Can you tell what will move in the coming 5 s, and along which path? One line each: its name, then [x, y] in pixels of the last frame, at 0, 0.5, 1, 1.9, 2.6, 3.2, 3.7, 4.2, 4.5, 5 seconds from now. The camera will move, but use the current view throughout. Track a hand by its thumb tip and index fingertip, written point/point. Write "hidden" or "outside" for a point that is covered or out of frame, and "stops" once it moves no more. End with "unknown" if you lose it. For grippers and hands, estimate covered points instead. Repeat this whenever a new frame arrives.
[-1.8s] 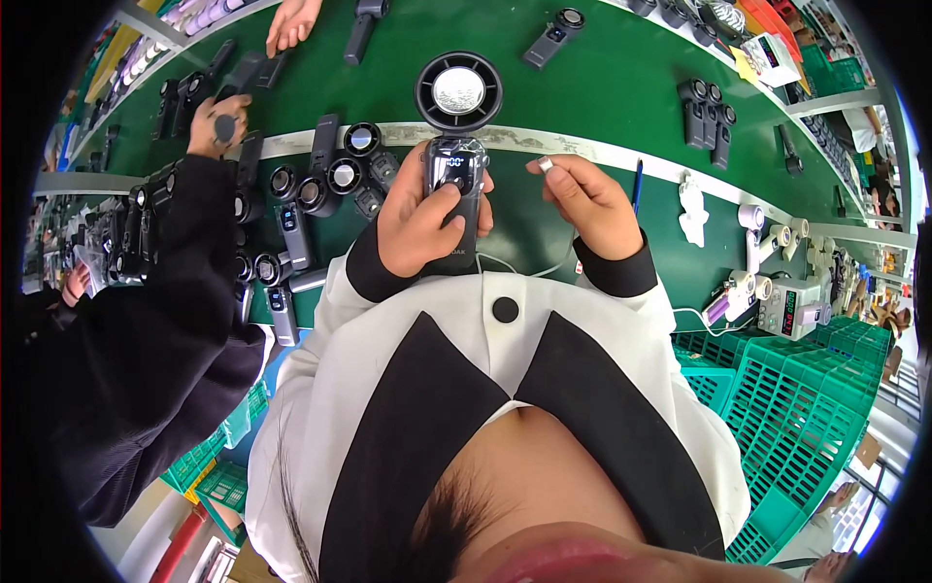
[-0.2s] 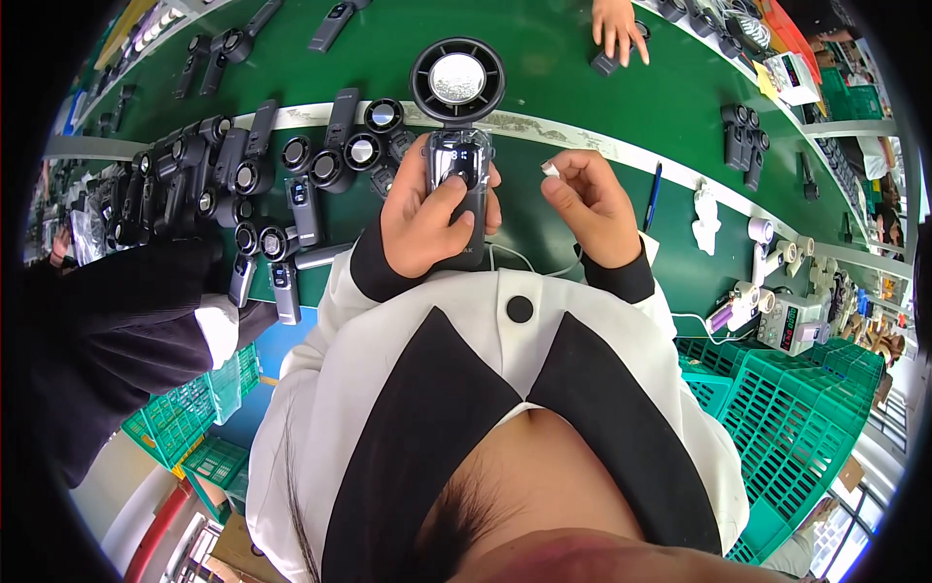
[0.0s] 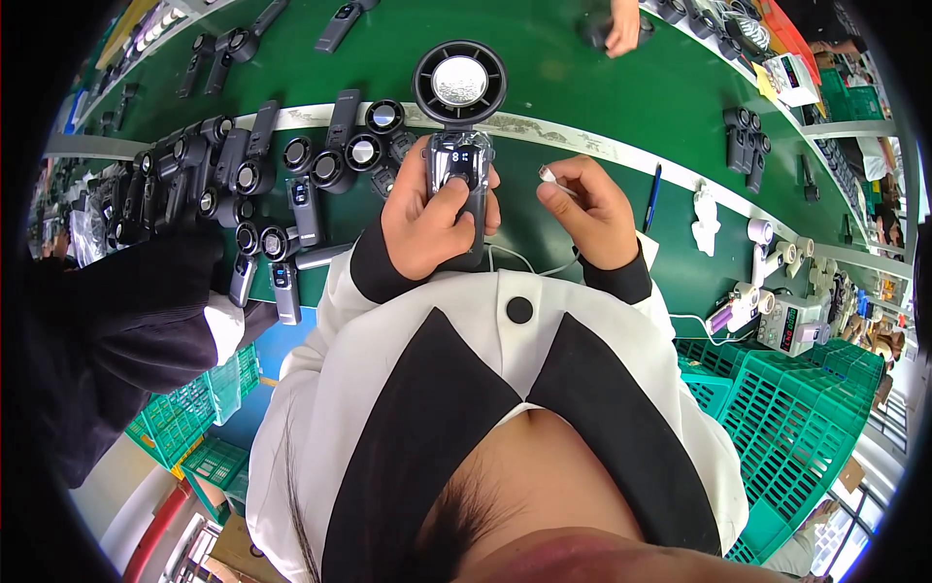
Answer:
black handheld fan: [459, 150] [457, 150] [453, 154] [435, 150] [434, 144] [429, 168] [449, 152] [494, 158] [500, 158] [503, 160]
white charging cable: [565, 265] [569, 267] [573, 258] [570, 243] [557, 208] [482, 230] [513, 221] [541, 198] [546, 191] [551, 186]
left hand: [460, 208]/[467, 142] [458, 207]/[463, 145] [453, 209]/[460, 147] [450, 208]/[444, 155] [440, 203]/[438, 147] [441, 210]/[432, 174] [450, 204]/[449, 150] [479, 211]/[494, 153] [483, 214]/[501, 156] [487, 213]/[504, 161]
right hand: [547, 189]/[546, 179] [559, 175]/[549, 174] [582, 152]/[560, 151] [581, 134]/[557, 136] [613, 82]/[588, 76] [485, 180]/[474, 189] [532, 134]/[510, 137] [559, 109]/[529, 84] [554, 115]/[533, 76] [551, 113]/[544, 75]

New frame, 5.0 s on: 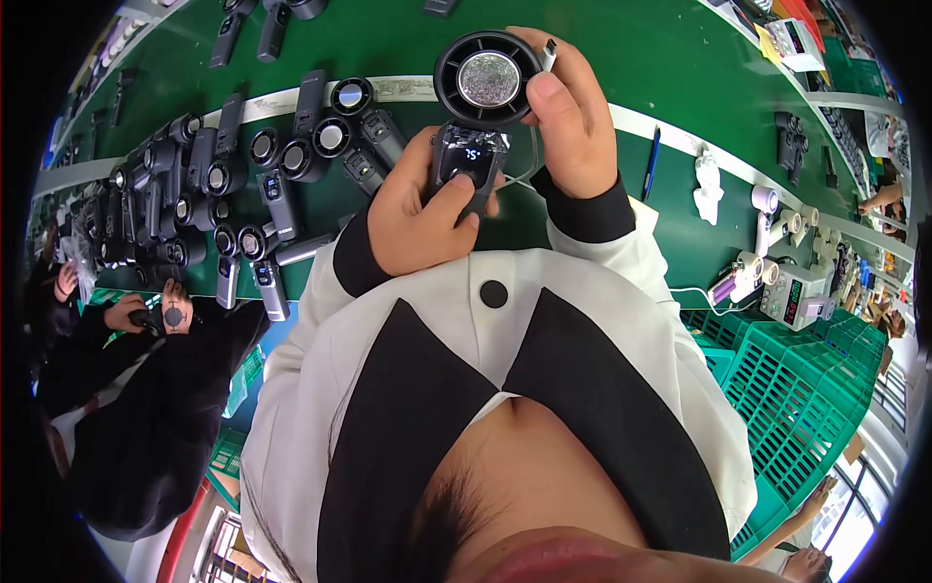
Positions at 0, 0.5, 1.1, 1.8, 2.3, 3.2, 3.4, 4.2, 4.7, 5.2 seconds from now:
black handheld fan: [473, 141] [507, 141] [654, 144] [139, 390] [134, 251] [538, 132] [567, 128] [97, 282] outside outside
black handheld fan: [440, 6] [440, 6] [440, 6] [440, 6] [440, 6] [440, 6] [440, 6] [440, 6] [440, 6] outside
white charging cable: [530, 169] [539, 170] [551, 204] [496, 225] [501, 223] [517, 223] [519, 225] [510, 201] [557, 190] [566, 192]
left hand: [461, 200]/[476, 140] [465, 206]/[472, 152] [482, 211]/[469, 153] [162, 495]/[86, 354] [105, 271]/[192, 70] [448, 189]/[447, 106] [454, 186]/[461, 97] [221, 406]/[158, 253] [526, 6]/[526, 11] [617, 28]/[601, 21]
right hand: [525, 84]/[516, 38] [540, 89]/[537, 44] [574, 79]/[527, 63] [483, 154]/[482, 147] [501, 148]/[498, 154] [508, 177]/[508, 187] [519, 176]/[516, 181] [507, 139]/[491, 150] [577, 143]/[562, 149] [579, 144]/[569, 154]

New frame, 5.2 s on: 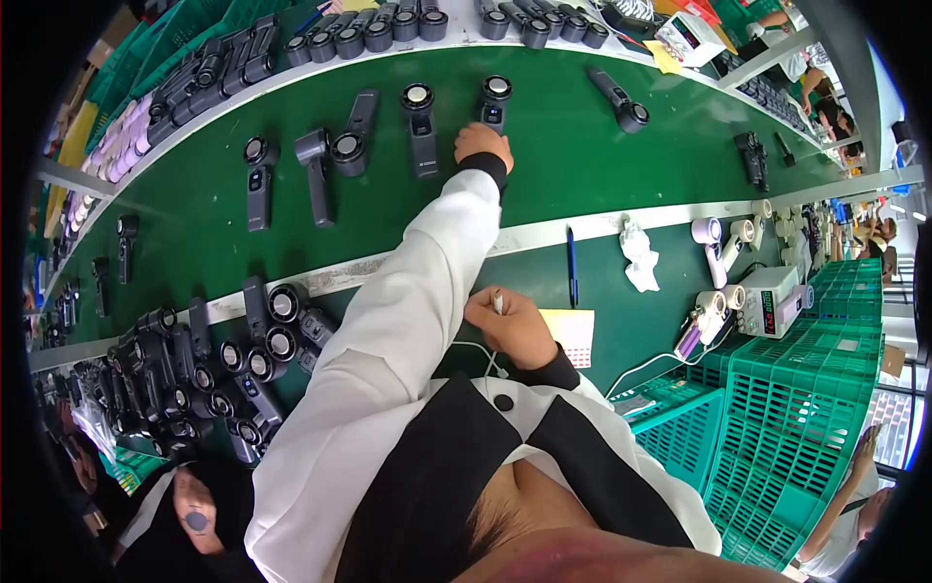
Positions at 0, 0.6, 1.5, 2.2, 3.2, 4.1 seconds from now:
black handheld fan: [494, 111] [456, 261] [422, 371] [416, 396] [428, 393] [413, 412]
black handheld fan: [315, 172] [327, 167] [339, 372] [340, 420] [345, 433] [361, 384]
white charging cable: [481, 350] [467, 350] [418, 386] [413, 449] [487, 409] [432, 428]
left hand: [502, 135]/[485, 134] [352, 199]/[338, 205] [368, 378]/[345, 309] [371, 410]/[349, 344] [376, 414]/[357, 357] [384, 375]/[379, 333]
right hand: [480, 301]/[475, 310] [477, 262]/[464, 257] [446, 352]/[424, 312] [430, 397]/[410, 367] [433, 401]/[416, 365] [441, 346]/[427, 328]

